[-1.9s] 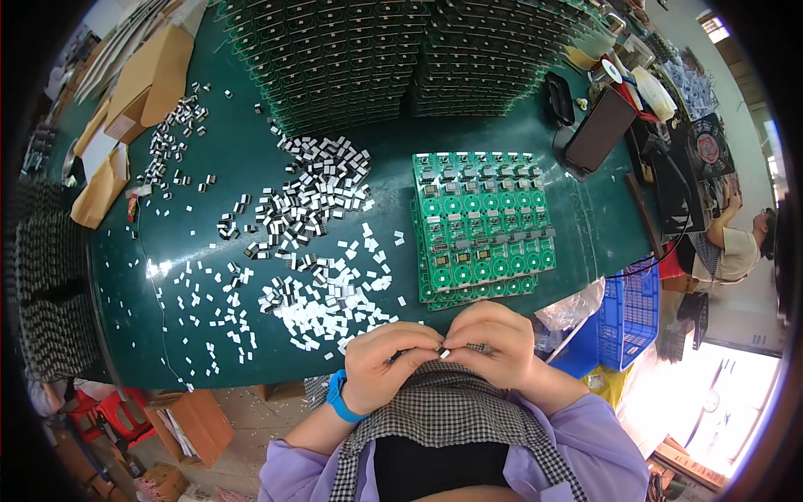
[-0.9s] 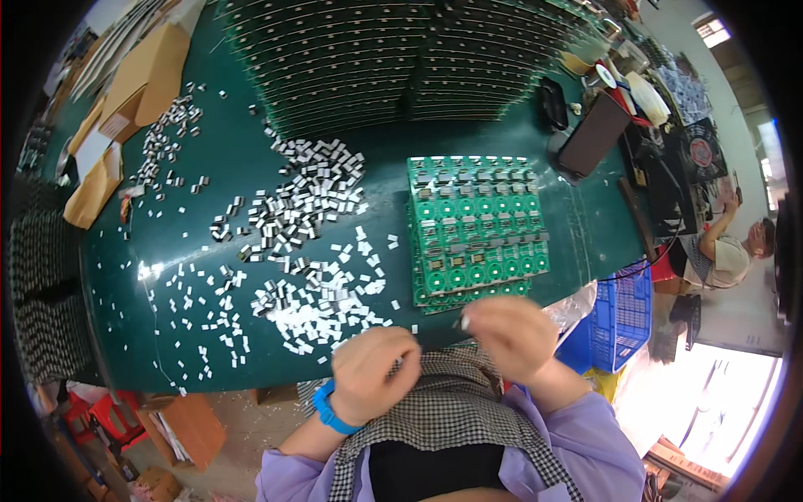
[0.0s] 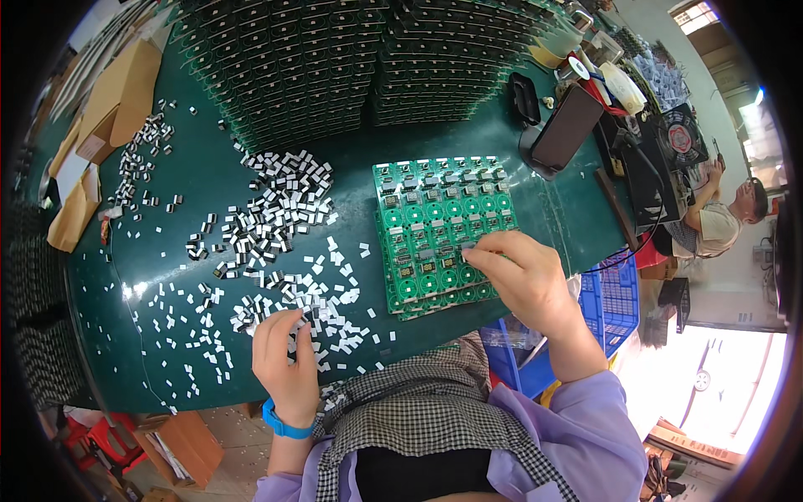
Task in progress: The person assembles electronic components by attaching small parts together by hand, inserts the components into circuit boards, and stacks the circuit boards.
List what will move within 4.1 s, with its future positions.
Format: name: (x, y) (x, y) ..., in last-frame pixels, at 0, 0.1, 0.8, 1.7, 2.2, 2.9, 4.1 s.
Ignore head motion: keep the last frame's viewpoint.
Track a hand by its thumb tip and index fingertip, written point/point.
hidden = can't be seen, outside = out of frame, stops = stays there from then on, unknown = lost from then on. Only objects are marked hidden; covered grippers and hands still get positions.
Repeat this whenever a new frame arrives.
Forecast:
small black and white component: (305, 316) (308, 320) (406, 349) (422, 377) (423, 371) (484, 253) hidden
small black and white component: hidden hidden hidden hidden hidden (306, 306) (419, 361)
left hand: (304, 328)/(296, 314) (307, 330)/(301, 317) (398, 360)/(394, 337) (410, 374)/(408, 369) (408, 368)/(407, 361) (306, 316)/(301, 295) (412, 358)/(404, 352)
right hand: (491, 270)/(474, 252) (490, 271)/(474, 252) (410, 366)/(408, 345) (418, 380)/(416, 362) (425, 372)/(426, 364) (498, 263)/(494, 249) (420, 366)/(419, 350)

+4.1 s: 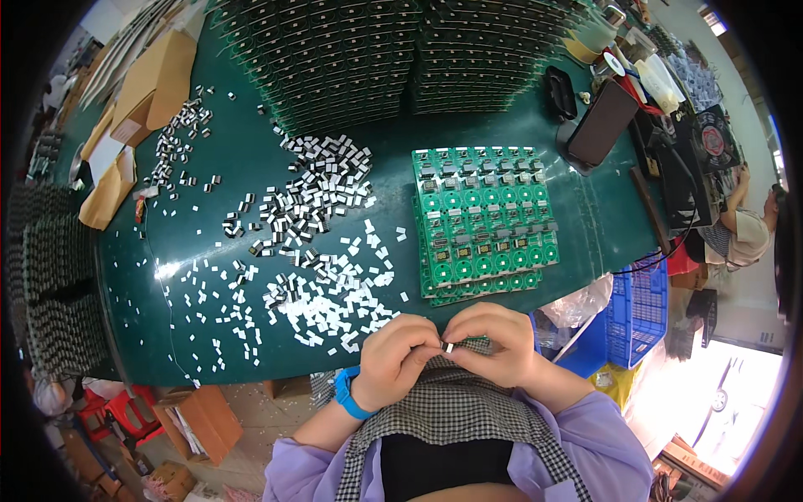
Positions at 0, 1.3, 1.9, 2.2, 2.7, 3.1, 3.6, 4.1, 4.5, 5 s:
green circuit board panel: (484, 215) (484, 215) (484, 215) (484, 215) (484, 215) (484, 215) (484, 215) (484, 215) (486, 211) (555, 172)
small black and white component: (448, 348) (536, 239) (532, 239) hidden hidden hidden hidden hidden hidden hidden
small black and white component: hidden hidden (369, 286) (423, 323) (447, 343) (452, 353) (523, 277) (545, 236) hidden hidden
left hand: (441, 345)/(434, 337) (353, 286)/(352, 268) (358, 294)/(362, 283) (414, 330)/(414, 319) (433, 342)/(434, 334) (437, 351)/(436, 345) (399, 325)/(417, 310) (435, 292)/(405, 235) (437, 284)/(411, 230) (497, 254)/(480, 171)
right hand: (448, 353)/(449, 336) (550, 249)/(543, 232) (551, 255)/(540, 238) (503, 303)/(506, 279) (446, 345)/(451, 329) (453, 357)/(454, 344) (527, 279)/(527, 271) (558, 248)/(555, 235) (552, 219)/(550, 207) (608, 182)/(593, 178)

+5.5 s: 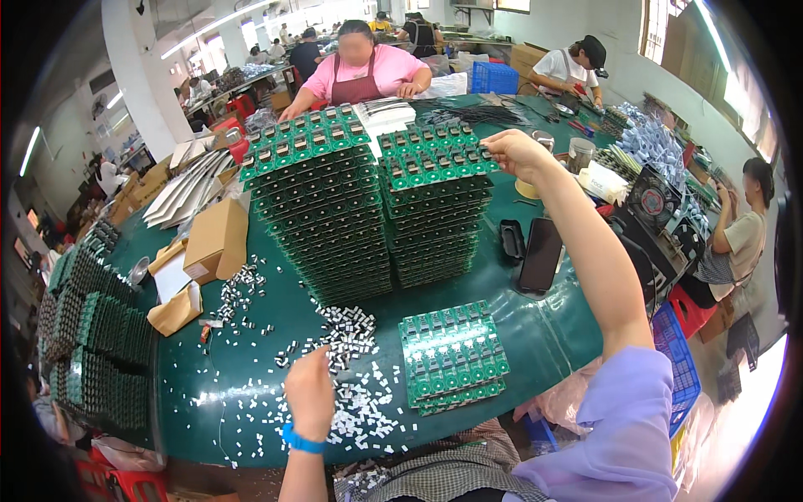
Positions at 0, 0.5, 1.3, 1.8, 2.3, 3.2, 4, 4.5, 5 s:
green circuit board panel: (435, 153) (440, 165) (440, 176) stops
small black and white component: hidden (311, 390) (407, 416) (422, 424) (423, 428) (422, 335) hidden hidden hidden
small black and white component: hidden hidden hidden hidden hidden hidden (354, 388) (394, 411) (418, 428)
left hand: (324, 363)/(323, 349) (315, 397)/(310, 389) (404, 417)/(404, 405) (414, 425)/(407, 418) (420, 432)/(411, 426) (344, 400)/(330, 382) (349, 394)/(350, 382) (388, 415)/(379, 394) (411, 428)/(406, 421)
right hand: (478, 145)/(473, 146) (480, 155)/(478, 156) (412, 417)/(408, 397) (421, 431)/(421, 415) (424, 433)/(423, 420) (432, 337)/(426, 332) (427, 352)/(423, 339) (399, 418)/(397, 402) (416, 433)/(417, 417)

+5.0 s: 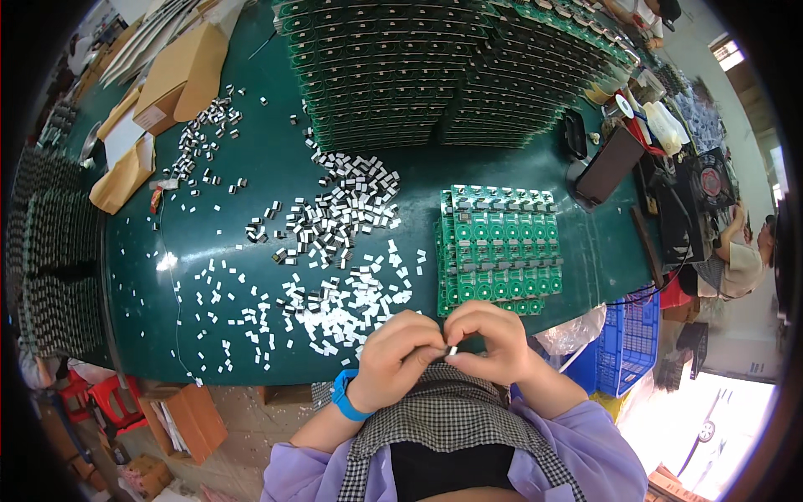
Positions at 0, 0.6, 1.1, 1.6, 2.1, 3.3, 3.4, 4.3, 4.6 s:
small black and white component: (452, 351) (451, 338) (453, 361) (455, 359) (484, 218) hidden hidden hidden hidden
small black and white component: hidden hidden hidden hidden (362, 281) (453, 349) (455, 356) (504, 216) (496, 218)
left hand: (441, 349)/(438, 340) (435, 338)/(440, 328) (433, 366)/(440, 348) (439, 358)/(443, 352) (359, 290)/(357, 273) (442, 343)/(440, 338) (448, 351)/(446, 344) (383, 291)/(384, 276) (382, 296)/(383, 282)
right hand: (447, 356)/(454, 337) (452, 343)/(455, 330) (453, 361)/(453, 346) (464, 356)/(460, 350) (496, 224)/(492, 215) (448, 350)/(453, 337) (452, 357)/(455, 342) (515, 220)/(514, 208) (511, 228)/(505, 216)

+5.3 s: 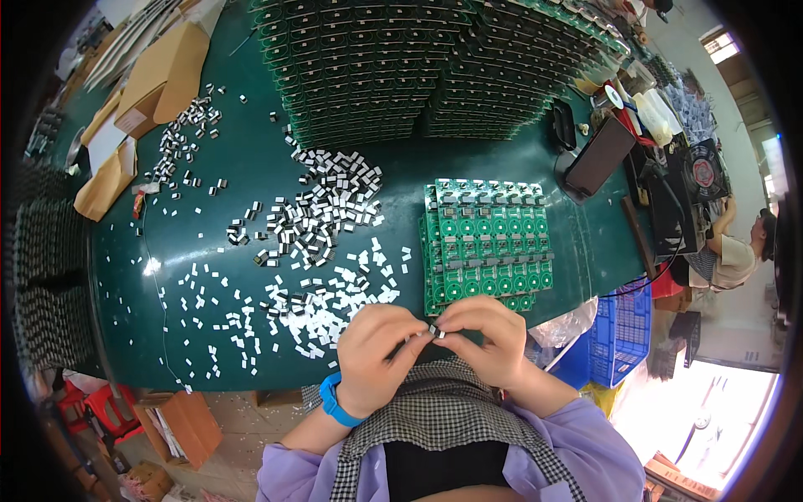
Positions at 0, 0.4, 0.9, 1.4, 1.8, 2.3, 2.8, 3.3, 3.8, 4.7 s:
small black and white component: (437, 333) (443, 348) (445, 349) (504, 215) (500, 210) hidden hidden hidden hidden hidden
small black and white component: hidden hidden hidden hidden (364, 284) (434, 327) (427, 331) (446, 341) (447, 351) (449, 334)
left hand: (420, 333)/(418, 327) (432, 347)/(430, 340) (433, 348)/(429, 339) (376, 295)/(373, 281) (362, 292)/(358, 282) (422, 333)/(427, 316) (429, 338)/(423, 319) (431, 344)/(429, 335) (436, 347)/(431, 341) (433, 337)/(436, 325)
right hand: (435, 337)/(443, 322) (438, 358)/(445, 339) (443, 356)/(448, 341) (510, 222)/(512, 210) (509, 220)/(506, 210) (443, 333)/(446, 308) (445, 343)/(433, 330) (445, 345)/(450, 326) (444, 351)/(449, 338) (452, 338)/(453, 321)

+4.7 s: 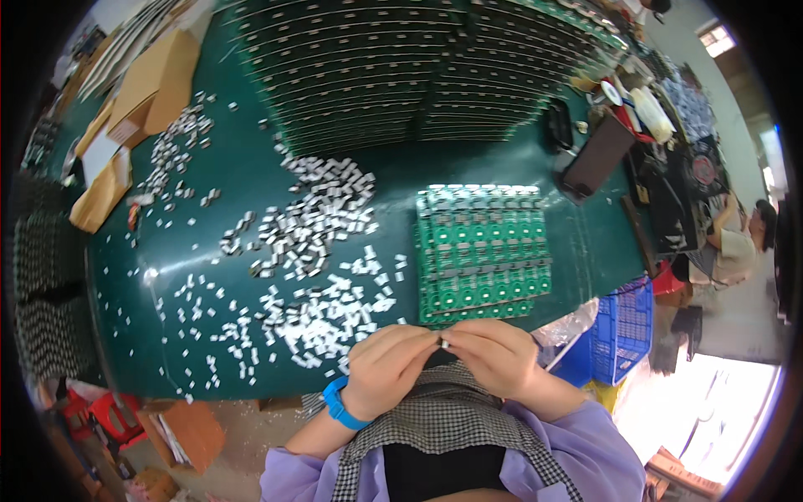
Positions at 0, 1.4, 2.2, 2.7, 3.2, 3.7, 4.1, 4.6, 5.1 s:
small black and white component: hidden (421, 327) (452, 347) (528, 218) (523, 214) hidden hidden hidden hidden
small black and white component: hidden hidden hidden hidden (319, 280) (381, 311) (430, 336) (440, 355) (451, 352)
left hand: (429, 345)/(431, 334) (412, 330)/(414, 315) (438, 347)/(438, 332) (313, 293)/(306, 269) (313, 290)/(311, 274) (375, 316)/(371, 292) (416, 341)/(412, 305) (423, 351)/(425, 344) (438, 355)/(439, 343)
right hand: (448, 346)/(448, 330) (479, 306)/(482, 272) (454, 352)/(454, 341) (539, 227)/(538, 214) (543, 231)/(530, 214) (535, 233)/(527, 219) (435, 347)/(434, 322) (437, 359)/(442, 344) (451, 359)/(456, 344)

